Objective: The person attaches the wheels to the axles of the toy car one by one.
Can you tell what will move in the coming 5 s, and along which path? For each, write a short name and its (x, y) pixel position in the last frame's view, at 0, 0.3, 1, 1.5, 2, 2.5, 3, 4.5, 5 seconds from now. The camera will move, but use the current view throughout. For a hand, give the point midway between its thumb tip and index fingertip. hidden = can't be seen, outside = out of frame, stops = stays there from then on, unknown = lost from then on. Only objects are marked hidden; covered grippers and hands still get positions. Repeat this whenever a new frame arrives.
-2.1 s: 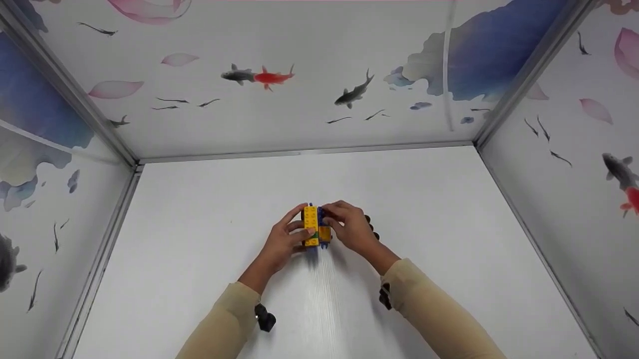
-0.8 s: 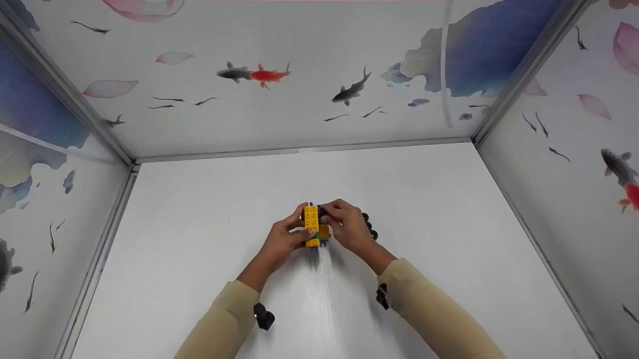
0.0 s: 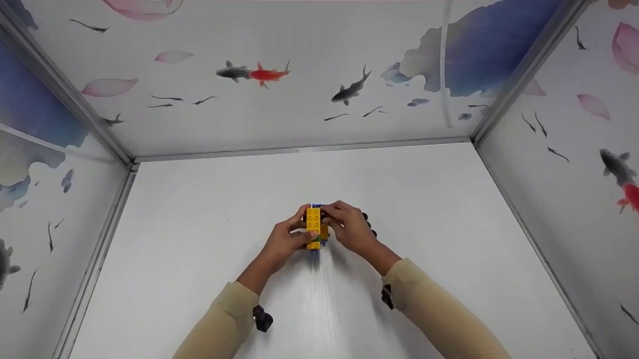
small black wheel: hidden hidden hidden hidden (377, 229) (380, 226) (364, 224) (326, 232) (326, 233)
right hand: (326, 215) (327, 216) (363, 213) (367, 222) (372, 226) (374, 221) (362, 226) (329, 234) (329, 233)

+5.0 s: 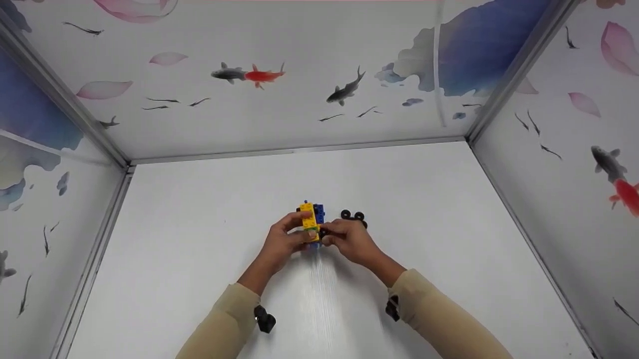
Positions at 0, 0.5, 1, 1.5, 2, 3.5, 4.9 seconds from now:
yellow toy car with green stripe: (310, 222) (310, 222) (311, 225) (311, 225) (308, 224) (285, 224) (281, 228)
small black wheel: (316, 208) (316, 208) (318, 211) (318, 212) (315, 212) (292, 213) (289, 218)
small black wheel: (323, 232) (322, 232) (322, 234) (322, 234) (319, 235) (296, 234) (289, 239)
left hand: (318, 224) (319, 223) (320, 226) (316, 219) (316, 222) (295, 221) (292, 235)

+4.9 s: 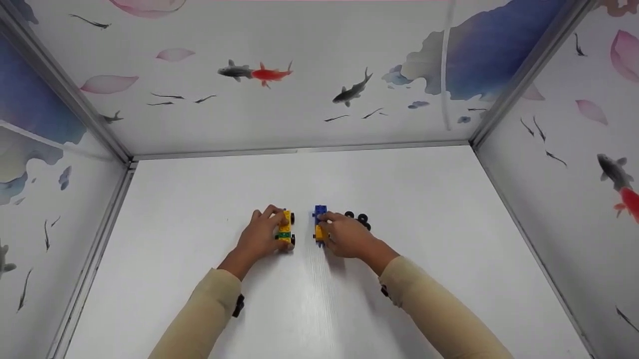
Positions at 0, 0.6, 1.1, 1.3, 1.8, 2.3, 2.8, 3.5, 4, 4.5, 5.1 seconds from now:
yellow toy car with green stripe: (285, 228) (285, 228) (285, 229) (285, 229) (287, 229) (286, 222) (285, 215) stops
left hand: (296, 235) (297, 235) (296, 236) (296, 234) (299, 234) (326, 222) (329, 222) (328, 219) (324, 221) (323, 224) (324, 228)
right hand: (326, 232) (325, 235) (326, 237) (326, 235) (327, 239) (326, 239) (323, 237) (334, 221) (357, 219) (368, 226) (367, 224)

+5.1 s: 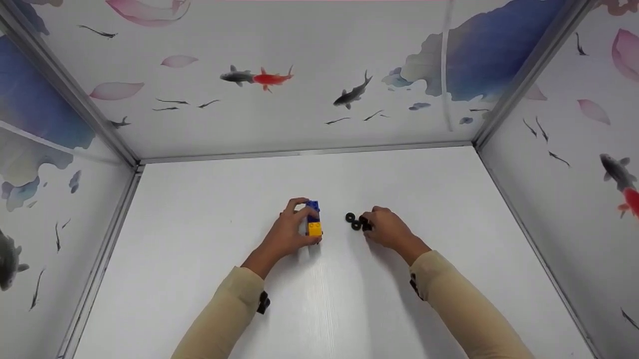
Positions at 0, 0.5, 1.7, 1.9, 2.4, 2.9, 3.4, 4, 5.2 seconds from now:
small black wheel: (367, 226) (370, 221) (330, 211) (330, 212) (330, 212) (331, 213) (332, 213) (330, 212) (325, 213)
right hand: (368, 226) (369, 225) (332, 215) (332, 215) (334, 213) (334, 213) (335, 214) (332, 216) (368, 228)

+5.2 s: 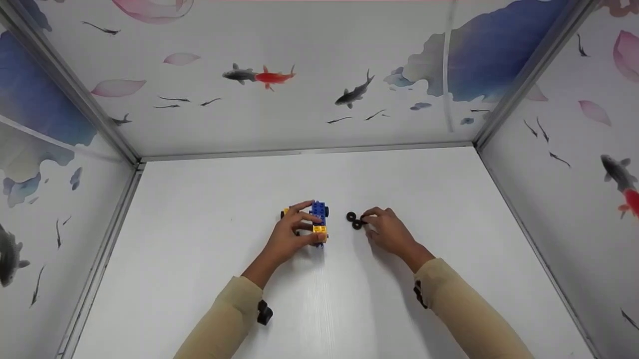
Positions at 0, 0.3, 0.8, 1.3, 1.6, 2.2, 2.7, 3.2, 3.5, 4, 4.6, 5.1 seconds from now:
small black wheel: (364, 219) (370, 226) (371, 224) (352, 223) (344, 225) (334, 229) (333, 229) (333, 229) (334, 228) (333, 228) (330, 230) (335, 235)
left hand: (328, 229) (327, 230) (327, 230) (328, 229) (329, 228) (329, 226) (328, 224) (328, 224) (330, 223) (330, 223) (327, 216) (329, 213)
right hand: (368, 227) (373, 231) (372, 227) (355, 227) (346, 229) (336, 234) (334, 233) (334, 232) (335, 232) (332, 232) (331, 224) (333, 202)

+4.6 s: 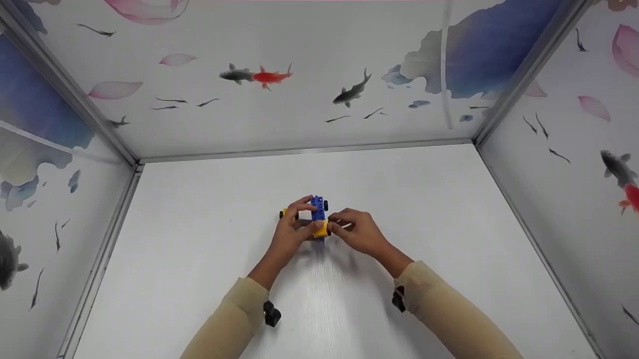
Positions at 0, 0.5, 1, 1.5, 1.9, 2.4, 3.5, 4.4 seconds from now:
small black wheel: (326, 205) hidden hidden hidden (337, 218) (331, 230) (307, 235) hidden
left hand: (325, 216) (328, 212) (331, 215) (324, 212) (319, 210) (312, 204) (323, 207) (323, 207)
right hand: (330, 223) (332, 202) (326, 207) (331, 205) (333, 207) (334, 218) (320, 240) (326, 238)

